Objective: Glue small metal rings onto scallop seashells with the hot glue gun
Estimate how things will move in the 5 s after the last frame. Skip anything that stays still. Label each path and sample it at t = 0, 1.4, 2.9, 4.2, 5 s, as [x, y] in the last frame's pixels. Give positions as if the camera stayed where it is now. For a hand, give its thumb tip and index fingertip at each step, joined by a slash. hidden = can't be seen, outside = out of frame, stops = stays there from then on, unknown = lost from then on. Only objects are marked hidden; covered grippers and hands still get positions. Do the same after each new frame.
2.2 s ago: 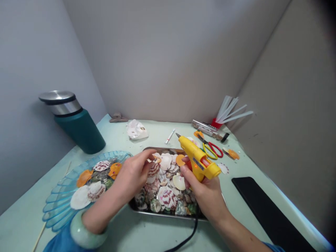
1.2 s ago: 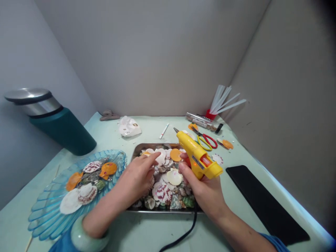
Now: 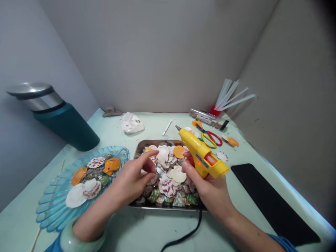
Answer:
yellow hot glue gun: [203, 155] [190, 153] [204, 147] [198, 151] [193, 157]
left hand: [152, 173]/[160, 154] [151, 196]/[154, 190] [147, 176]/[154, 163] [156, 168]/[159, 158] [152, 165]/[159, 157]
right hand: [183, 163]/[184, 157] [174, 163]/[176, 161] [186, 156]/[187, 152] [181, 162]/[182, 157] [176, 168]/[176, 163]

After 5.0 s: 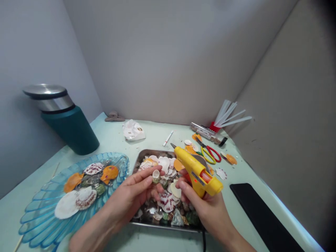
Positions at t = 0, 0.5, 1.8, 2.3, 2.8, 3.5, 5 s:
yellow hot glue gun: [197, 172] [197, 173] [200, 171] [192, 178] [191, 184] [190, 191] [175, 197]
small metal ring: hidden hidden hidden [168, 196] [168, 189] [154, 172] [153, 170]
left hand: [156, 177]/[163, 169] [152, 189]/[163, 176] [167, 192]/[168, 178] [168, 201]/[172, 184] [167, 190]/[160, 169] [151, 171]/[143, 156] [150, 168]/[141, 158]
right hand: [180, 182]/[180, 177] [182, 181]/[181, 177] [184, 181]/[183, 175] [173, 193]/[172, 185] unknown

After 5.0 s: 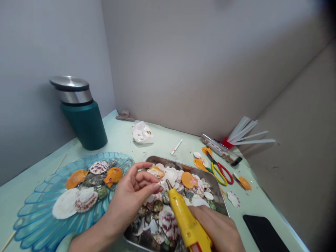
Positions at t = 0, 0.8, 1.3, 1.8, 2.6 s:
right hand: [194, 240]/[186, 216] [191, 251]/[183, 218] [192, 247]/[183, 221] stops

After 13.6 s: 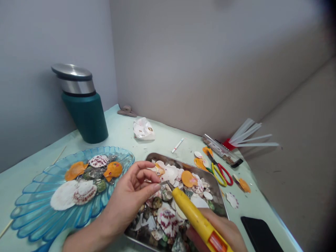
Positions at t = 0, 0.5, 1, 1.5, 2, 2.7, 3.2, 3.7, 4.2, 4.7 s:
yellow hot glue gun: hidden hidden [198, 226] [169, 231] [162, 221] stops
cream scallop shell: [180, 210] [180, 210] [181, 208] [182, 207] [183, 206] [182, 186] [180, 191] [169, 192] stops
small metal ring: [163, 183] [163, 184] [163, 183] [160, 180] [161, 181] [161, 182] [162, 182] [162, 186] [161, 187] [163, 190]
left hand: [161, 182]/[154, 167] [161, 182]/[154, 167] [161, 182]/[154, 167] [158, 178]/[150, 164] [158, 179]/[149, 165] [158, 179]/[151, 165] [159, 180]/[151, 166] [158, 186]/[152, 171] [158, 186]/[152, 172] [160, 190]/[155, 175]

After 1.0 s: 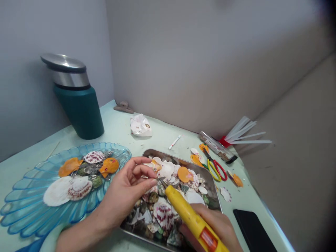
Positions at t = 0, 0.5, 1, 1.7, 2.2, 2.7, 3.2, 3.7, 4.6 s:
yellow hot glue gun: [193, 218] [164, 224] [158, 214] stops
cream scallop shell: [176, 203] [178, 201] [179, 200] [179, 181] [176, 186] [165, 187] [162, 187] [163, 188] [165, 190]
small metal ring: [160, 178] [156, 176] [158, 176] [157, 177] [158, 177] [158, 182] [158, 182] [159, 185] [164, 175]
left hand: [158, 177]/[150, 163] [155, 174]/[147, 160] [154, 175]/[146, 161] [154, 174]/[147, 161] [156, 176]/[147, 162] [155, 181]/[148, 167] [155, 181]/[149, 167] [156, 185]/[151, 171] [159, 183]/[152, 163]
right hand: [187, 228]/[185, 218] [175, 244]/[170, 212] [185, 204]/[180, 200] [183, 179]/[182, 179] [178, 185]/[171, 183] [168, 189]/[163, 190] [167, 190]/[165, 194] [165, 194]/[160, 197] [169, 180]/[172, 183]

